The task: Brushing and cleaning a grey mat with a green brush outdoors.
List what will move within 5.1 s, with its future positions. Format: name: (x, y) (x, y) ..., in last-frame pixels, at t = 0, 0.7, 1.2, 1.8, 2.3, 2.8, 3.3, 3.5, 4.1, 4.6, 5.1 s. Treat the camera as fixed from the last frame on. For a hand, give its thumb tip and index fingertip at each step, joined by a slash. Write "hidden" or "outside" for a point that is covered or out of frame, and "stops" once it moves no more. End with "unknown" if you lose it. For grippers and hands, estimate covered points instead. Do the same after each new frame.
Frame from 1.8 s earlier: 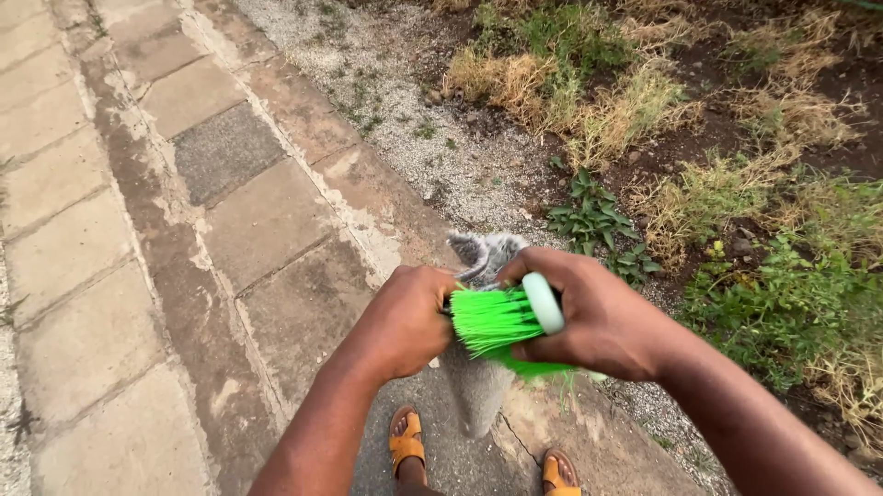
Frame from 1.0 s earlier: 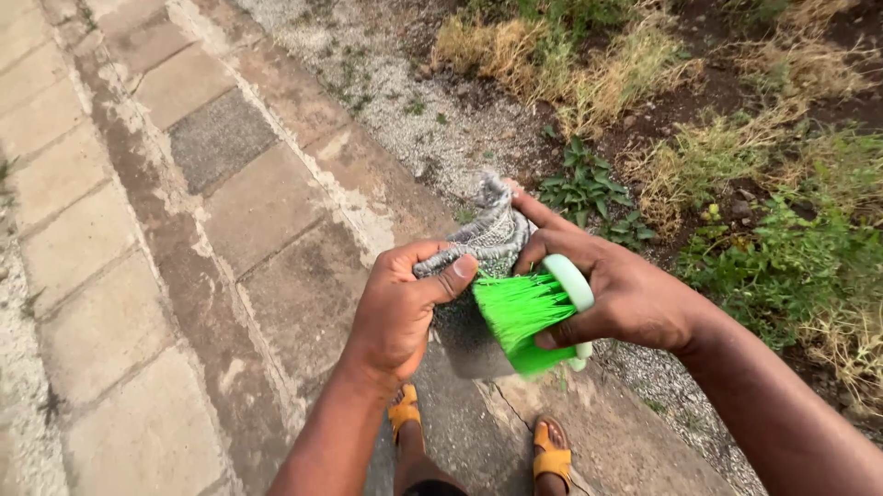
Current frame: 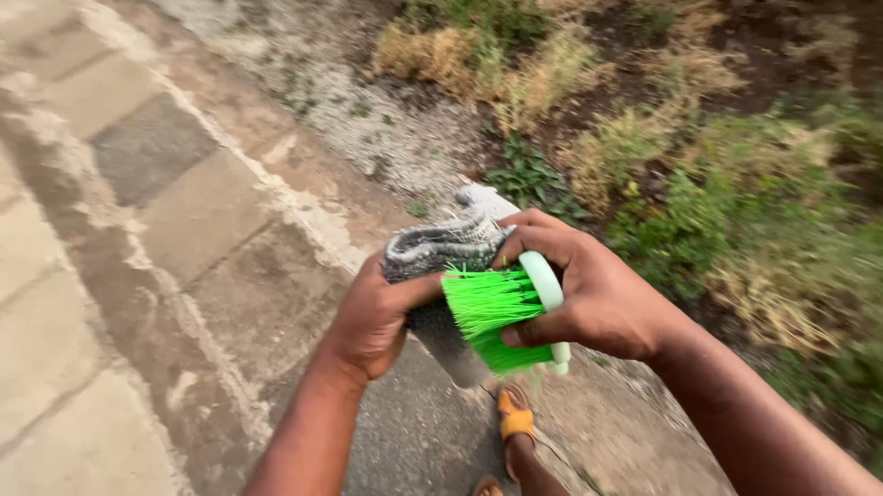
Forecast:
grey mat: (441, 269) (443, 424) (489, 448) (568, 483) outside outside outside outside outside outside outside
green hand brush: (513, 311) (530, 476) outside outside outside outside outside outside outside outside outside
left hand: (447, 275)/(453, 245) (446, 384)/(489, 326) (478, 431)/(490, 414) (557, 483)/(565, 454) outside/(595, 465) outside/(593, 484) outside/(560, 434) outside/(491, 426) outside/(492, 397) outside outside
right hand: (509, 344)/(500, 278) outside/(519, 427) outside/(565, 463) outside outside outside outside/(709, 465) outside/(680, 434) outside/(707, 466) outside/(727, 464) outside/(697, 411)

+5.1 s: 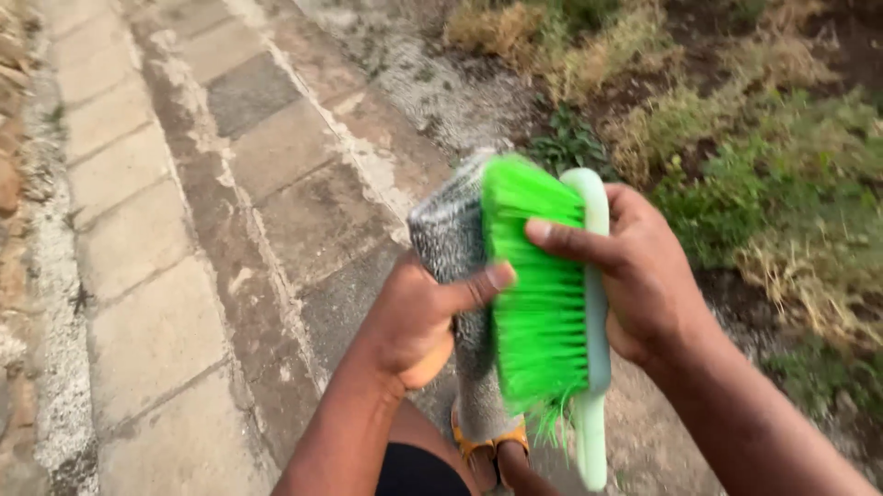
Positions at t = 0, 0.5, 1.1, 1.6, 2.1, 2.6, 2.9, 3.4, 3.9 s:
grey mat: (464, 269) (460, 287) (480, 258) (445, 274) (460, 271) (455, 273) (453, 254) (458, 269) (460, 269)
green hand brush: (552, 292) (543, 285) (548, 280) (524, 239) (509, 210) (510, 209) (535, 235) (519, 214) (529, 224)
left hand: (504, 268)/(509, 227) (448, 222)/(474, 215) (498, 268)/(517, 252) (435, 231)/(461, 221) (415, 225)/(459, 212) (407, 240)/(467, 214) (462, 274)/(490, 233) (439, 233)/(457, 222) (423, 229)/(454, 216)
right hand: (544, 224)/(560, 196) (535, 219)/(527, 223) (576, 191)/(538, 221) (504, 255)/(517, 194) (510, 269)/(531, 186) (499, 265)/(528, 206) (502, 263)/(538, 213) (514, 265)/(549, 191) (523, 270)/(555, 214)

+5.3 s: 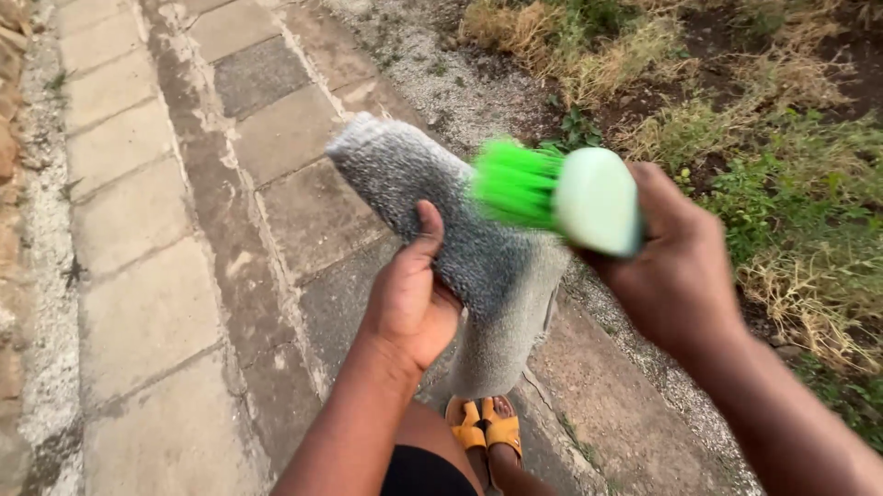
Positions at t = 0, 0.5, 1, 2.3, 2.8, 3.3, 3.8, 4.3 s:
grey mat: (476, 248) (469, 236) (468, 217) (460, 245) (461, 244) (469, 239) (465, 250) (475, 241)
green hand brush: (566, 197) (576, 194) (602, 180) (573, 236) (621, 225) (565, 234) (557, 243) (561, 241)
left hand: (422, 210)/(467, 208) (414, 193)/(461, 191) (414, 182)/(460, 174) (416, 206)/(452, 197) (414, 204)/(448, 192) (510, 308)/(517, 241) (483, 252)/(488, 238) (500, 290)/(507, 221)
right hand: (567, 237)/(592, 171) (572, 241)/(604, 179) (589, 223)/(635, 187) (598, 268)/(615, 236) (611, 264)/(651, 232) (528, 280)/(549, 205) (525, 282)/(542, 212) (520, 266)/(553, 211)

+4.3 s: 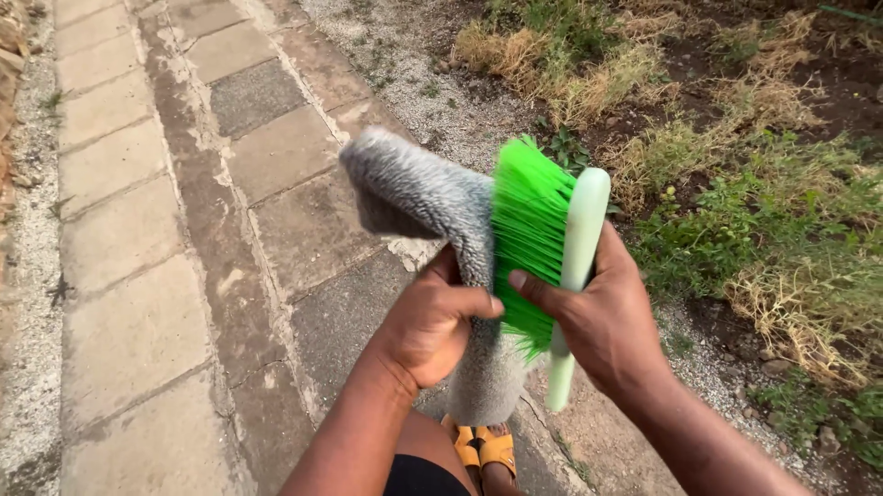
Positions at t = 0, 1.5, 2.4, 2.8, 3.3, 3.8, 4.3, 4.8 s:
grey mat: (469, 255) (456, 243) (488, 326) (477, 289) (500, 238) (503, 245) (482, 291) (484, 300)
green hand brush: (552, 255) (539, 235) (476, 264) (498, 255) (470, 280) (467, 299) (499, 227) (489, 239)
left hand: (493, 303)/(500, 236) (438, 232)/(440, 202) (420, 243)/(448, 238) (442, 249)/(472, 241) (433, 246)/(461, 240) (416, 244)/(452, 248) (463, 252)/(482, 244) (493, 293)/(500, 267)
right hand: (512, 279)/(544, 226) (547, 272)/(565, 225) (506, 299)/(516, 255) (505, 304)/(537, 251) (501, 316)/(505, 252) (514, 310)/(490, 274) (503, 279)/(528, 219) (518, 276)/(529, 220)

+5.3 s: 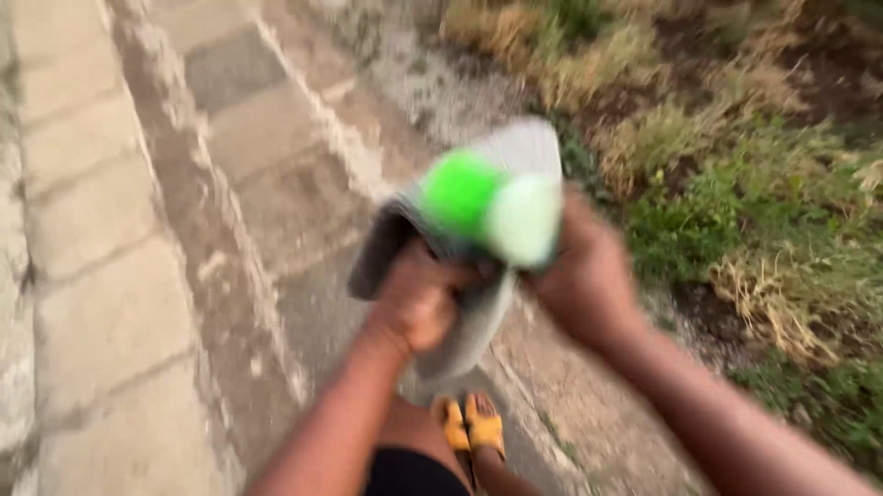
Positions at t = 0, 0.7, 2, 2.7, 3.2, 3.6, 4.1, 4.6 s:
grey mat: (469, 255) (493, 279) (478, 291) (483, 291) (484, 284) (473, 234) (491, 287) (487, 267)
green hand brush: (497, 209) (544, 254) (482, 218) (464, 221) (492, 214) (622, 238) (519, 245) (561, 213)
left hand: (478, 268)/(475, 221) (460, 262)/(469, 233) (436, 212)/(472, 200) (460, 234)/(478, 215) (462, 256)/(470, 228) (406, 216)/(423, 196) (466, 247)/(482, 236) (459, 225)/(470, 204)
right hand: (518, 254)/(542, 200) (555, 279)/(559, 235) (481, 270)/(507, 223) (496, 250)/(513, 187) (510, 252)/(525, 197) (622, 269)/(634, 230) (547, 259)/(545, 225) (563, 245)/(578, 214)

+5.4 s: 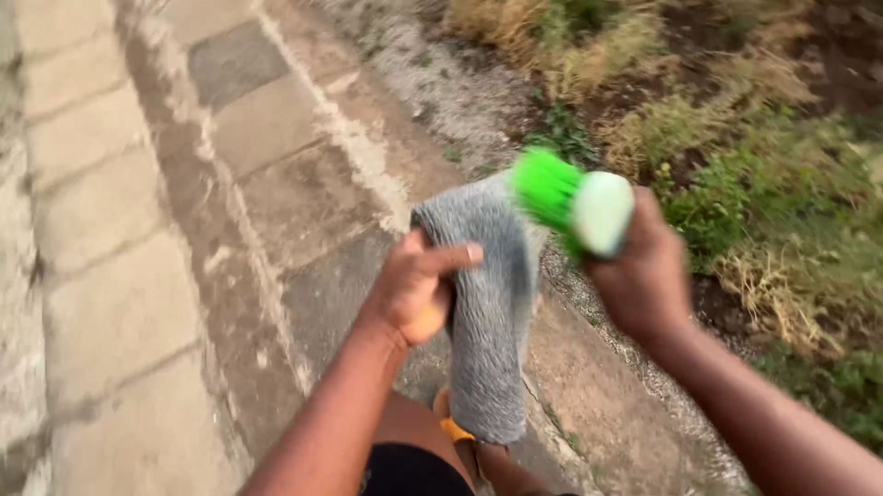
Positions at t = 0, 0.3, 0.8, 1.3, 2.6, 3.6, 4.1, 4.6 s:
grey mat: (486, 282) (492, 279) (483, 292) (496, 294) (498, 273) (500, 237) (484, 277) (480, 292)
green hand brush: (579, 207) (528, 239) (518, 180) (551, 187) (564, 215) (561, 232) (546, 219) (493, 248)
left hand: (476, 251)/(478, 221) (466, 264)/(473, 215) (507, 267)/(511, 231) (475, 254)/(482, 220) (532, 290)/(535, 243) (523, 253)/(502, 197) (493, 225)/(485, 214) (467, 214)/(484, 208)
right hand: (576, 247)/(595, 210) (539, 267)/(556, 221) (504, 228)/(541, 189) (557, 221)/(584, 174) (538, 237)/(568, 198) (535, 233)/(577, 201) (528, 244)/(568, 190) (516, 264)/(541, 204)

